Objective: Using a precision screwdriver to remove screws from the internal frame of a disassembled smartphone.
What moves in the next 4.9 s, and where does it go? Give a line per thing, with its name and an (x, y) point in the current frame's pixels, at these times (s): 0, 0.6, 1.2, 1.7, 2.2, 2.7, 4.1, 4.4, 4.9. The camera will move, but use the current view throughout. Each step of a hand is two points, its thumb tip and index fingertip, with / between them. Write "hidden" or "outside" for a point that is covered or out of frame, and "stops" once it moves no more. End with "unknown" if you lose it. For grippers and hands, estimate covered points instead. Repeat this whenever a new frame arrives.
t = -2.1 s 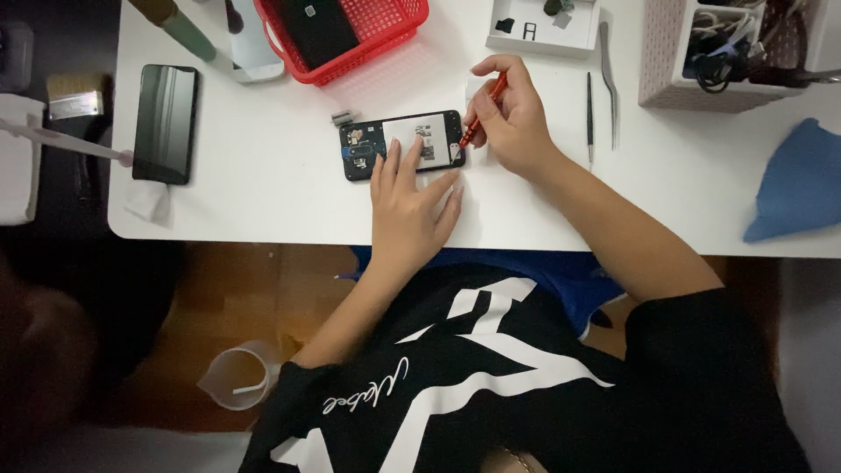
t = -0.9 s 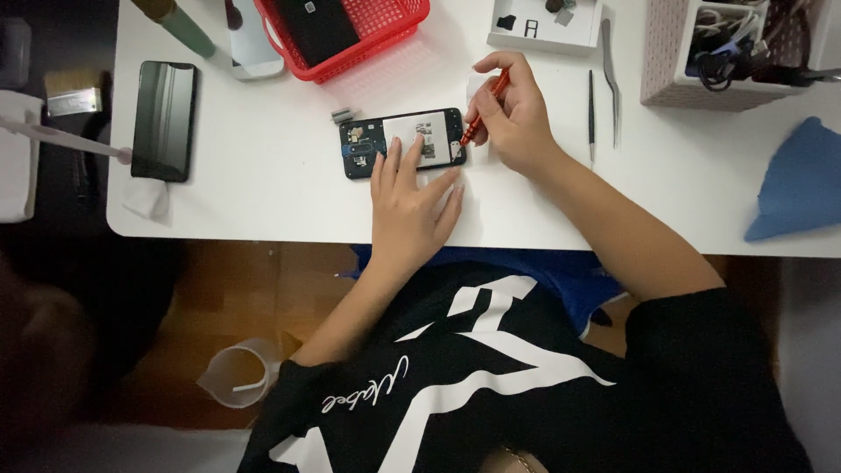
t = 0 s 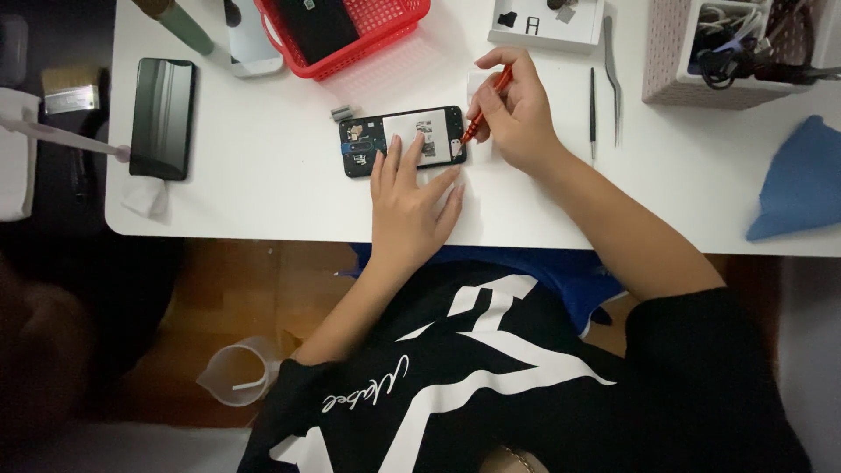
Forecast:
red precision screwdriver: (486, 105) (492, 103) (492, 105) (491, 106) (491, 107) (482, 122) (471, 134) stops
right hand: (482, 86)/(480, 69) (489, 81)/(486, 63) (487, 81)/(485, 65) (487, 82)/(484, 65) (486, 84)/(483, 66) (468, 115)/(465, 92) (454, 146)/(450, 96) (460, 138)/(450, 97) (454, 140)/(445, 99)

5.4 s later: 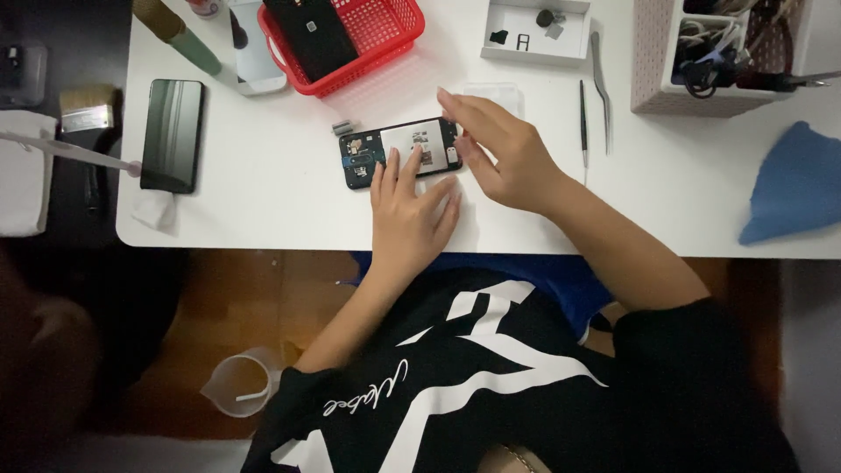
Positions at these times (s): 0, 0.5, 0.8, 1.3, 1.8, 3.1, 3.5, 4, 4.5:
red precision screwdriver: (463, 139) (462, 147) (480, 122) (494, 95) (488, 97) (497, 95) (499, 92) (489, 103) (491, 102)
right hand: (459, 138)/(439, 97) (456, 140)/(437, 104) (474, 110)/(484, 74) (498, 80)/(496, 66) (492, 84)/(489, 75) (501, 78)/(496, 65) (504, 77)/(500, 60) (495, 85)/(486, 78) (496, 84)/(488, 75)

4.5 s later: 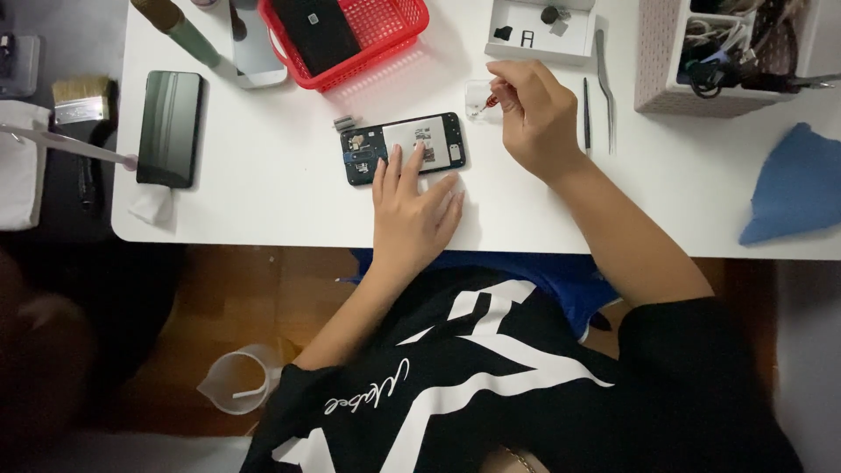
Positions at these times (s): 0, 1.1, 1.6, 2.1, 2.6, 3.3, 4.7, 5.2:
red precision screwdriver: (495, 99) (494, 99) (485, 113) (466, 130) (468, 122) (475, 119) (482, 115) (502, 98)
left hand: (457, 192)/(454, 179) (457, 192)/(454, 182) (456, 193)/(453, 180) (457, 197)/(454, 180) (457, 196)/(454, 180) (458, 192)/(454, 180) (457, 194)/(454, 182) (490, 173)/(469, 116)
right hand: (501, 80)/(493, 71) (501, 84)/(495, 74) (490, 100)/(488, 85) (467, 120)/(462, 104) (474, 114)/(468, 100) (480, 109)/(476, 96) (488, 101)/(485, 86) (511, 81)/(513, 62)

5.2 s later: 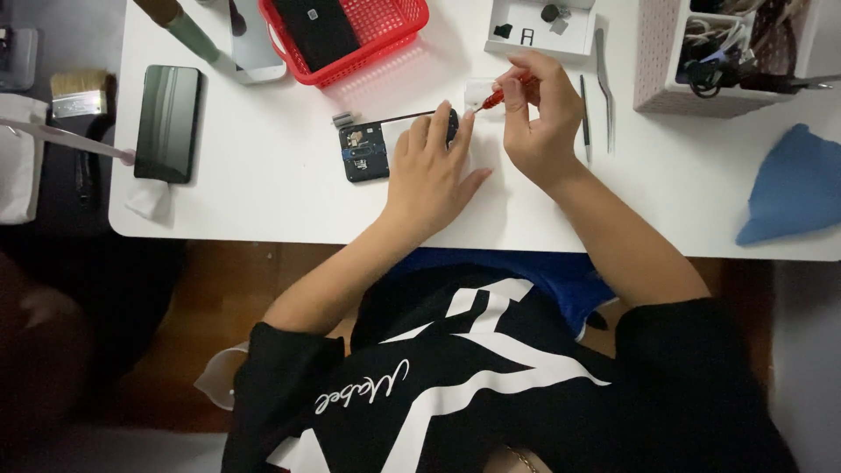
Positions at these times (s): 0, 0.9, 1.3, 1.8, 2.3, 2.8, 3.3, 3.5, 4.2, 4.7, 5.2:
red precision screwdriver: (502, 93) (505, 91) (502, 94) (494, 100) (483, 106) (408, 130) (410, 131) (406, 138) (400, 144) stops
left hand: (490, 170)/(469, 112) (441, 200)/(419, 155) (407, 201)/(387, 159) (370, 198)/(354, 162) (358, 194)/(341, 166) (381, 206)/(371, 185) (380, 205)/(373, 183) stops
right hand: (511, 77)/(513, 58) (514, 75)/(516, 58) (511, 79)/(513, 60) (504, 83)/(502, 66) (484, 90)/(493, 67) (401, 118)/(402, 89) (405, 119)/(407, 87) (402, 130)/(401, 98) (399, 139)/(393, 105) stops

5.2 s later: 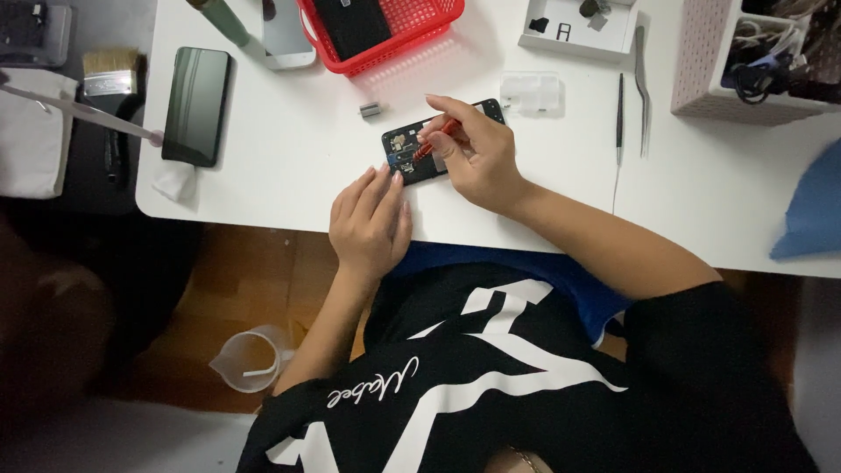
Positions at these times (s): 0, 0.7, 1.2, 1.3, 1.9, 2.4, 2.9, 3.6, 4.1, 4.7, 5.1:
red precision screwdriver: (434, 141) (440, 132) (444, 131) (444, 130) (448, 130) (450, 130) (456, 120) stops
left hand: (406, 201)/(402, 174) (404, 199)/(401, 176) (407, 215)/(400, 178) (407, 219)/(399, 180) (404, 195)/(397, 194) (396, 189)/(393, 196) (402, 194)/(398, 190) (421, 183)/(415, 193) (414, 170)/(414, 171) (412, 172)/(413, 169) (404, 182)/(404, 179)
right hand: (430, 134)/(427, 99) (442, 115)/(444, 88) (445, 115)/(445, 89) (445, 114)/(445, 88) (448, 117)/(448, 91) (451, 113)/(452, 88) (459, 103)/(461, 78) stops

